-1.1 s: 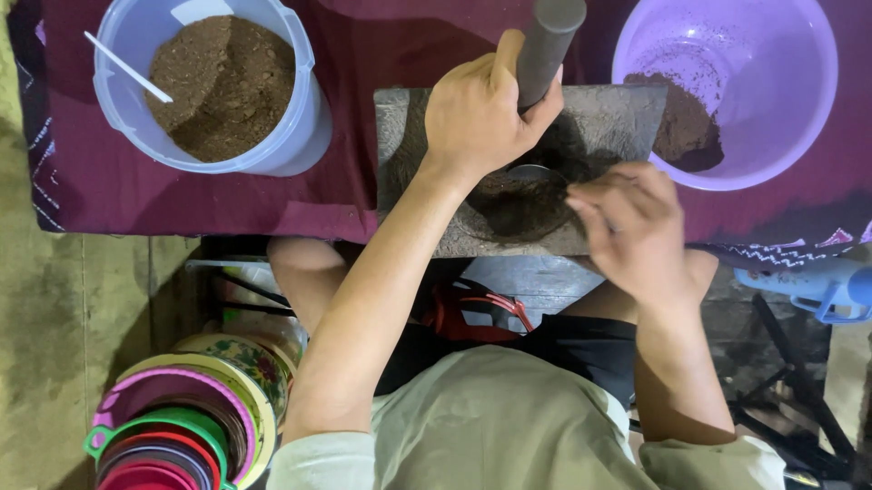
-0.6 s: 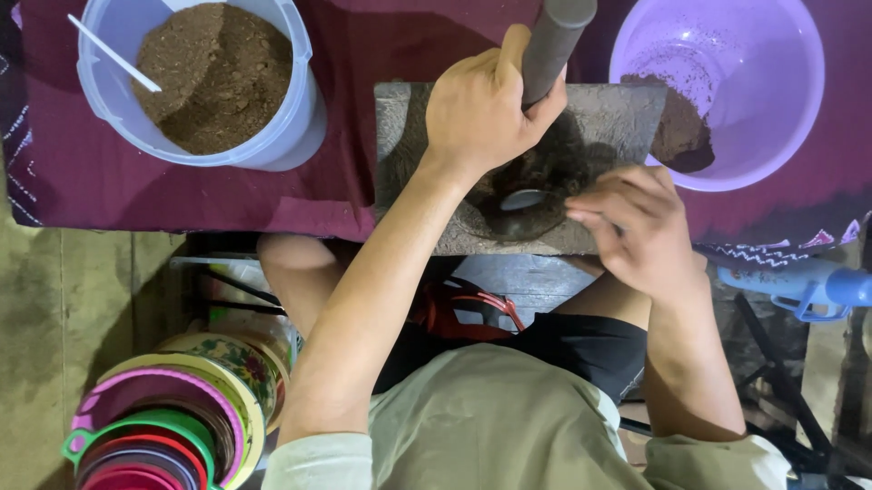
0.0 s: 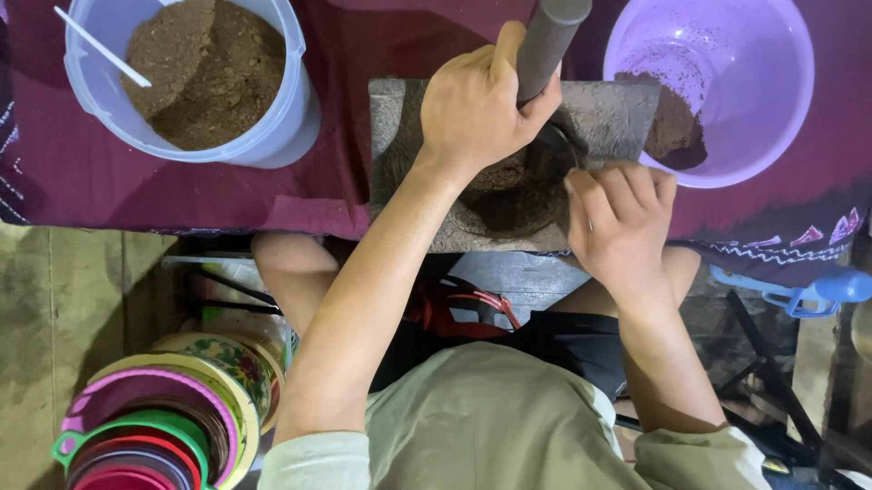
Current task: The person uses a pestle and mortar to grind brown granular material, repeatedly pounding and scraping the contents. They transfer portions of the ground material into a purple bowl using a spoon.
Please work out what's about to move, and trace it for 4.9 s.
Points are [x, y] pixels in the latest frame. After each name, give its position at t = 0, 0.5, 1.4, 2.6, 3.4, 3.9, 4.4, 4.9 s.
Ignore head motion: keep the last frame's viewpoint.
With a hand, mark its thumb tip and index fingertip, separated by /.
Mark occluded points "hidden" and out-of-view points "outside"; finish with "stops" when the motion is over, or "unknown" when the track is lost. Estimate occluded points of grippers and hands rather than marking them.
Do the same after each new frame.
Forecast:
metal spoon: [571, 170] [551, 178] [578, 197] [586, 205] [571, 204] [582, 207] [591, 192] [635, 177]
right hand: [571, 181]/[571, 186] [560, 174]/[549, 178] [591, 197]/[584, 203] [607, 226]/[609, 229] [574, 217]/[587, 220] [594, 219]/[599, 218] [602, 191]/[603, 192] [649, 183]/[653, 183]

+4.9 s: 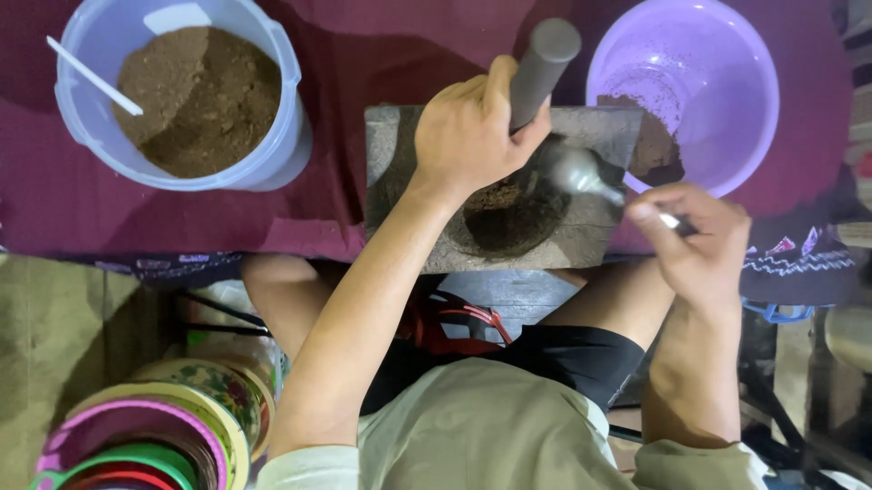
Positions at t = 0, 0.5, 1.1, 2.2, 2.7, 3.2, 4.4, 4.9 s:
gray cylindrical pestle: [522, 106] [520, 118] [533, 124] [552, 173] [546, 188] [628, 182] [564, 174] [580, 170]
metal spoon: [620, 197] [681, 180] hidden [693, 179] stops
left hand: [544, 96]/[514, 91] [547, 100]/[514, 90] [559, 99]/[542, 111] [593, 123]/[540, 178] [578, 150]/[530, 193] [668, 149]/[600, 201] [579, 156]/[549, 213] [621, 134]/[571, 177]
right hand: [633, 203]/[637, 202] [696, 198]/[695, 187] [588, 158]/[629, 98] [532, 121]/[578, 100] [531, 117]/[578, 91] [528, 119]/[575, 85] [534, 116]/[582, 86] [533, 121]/[586, 104]

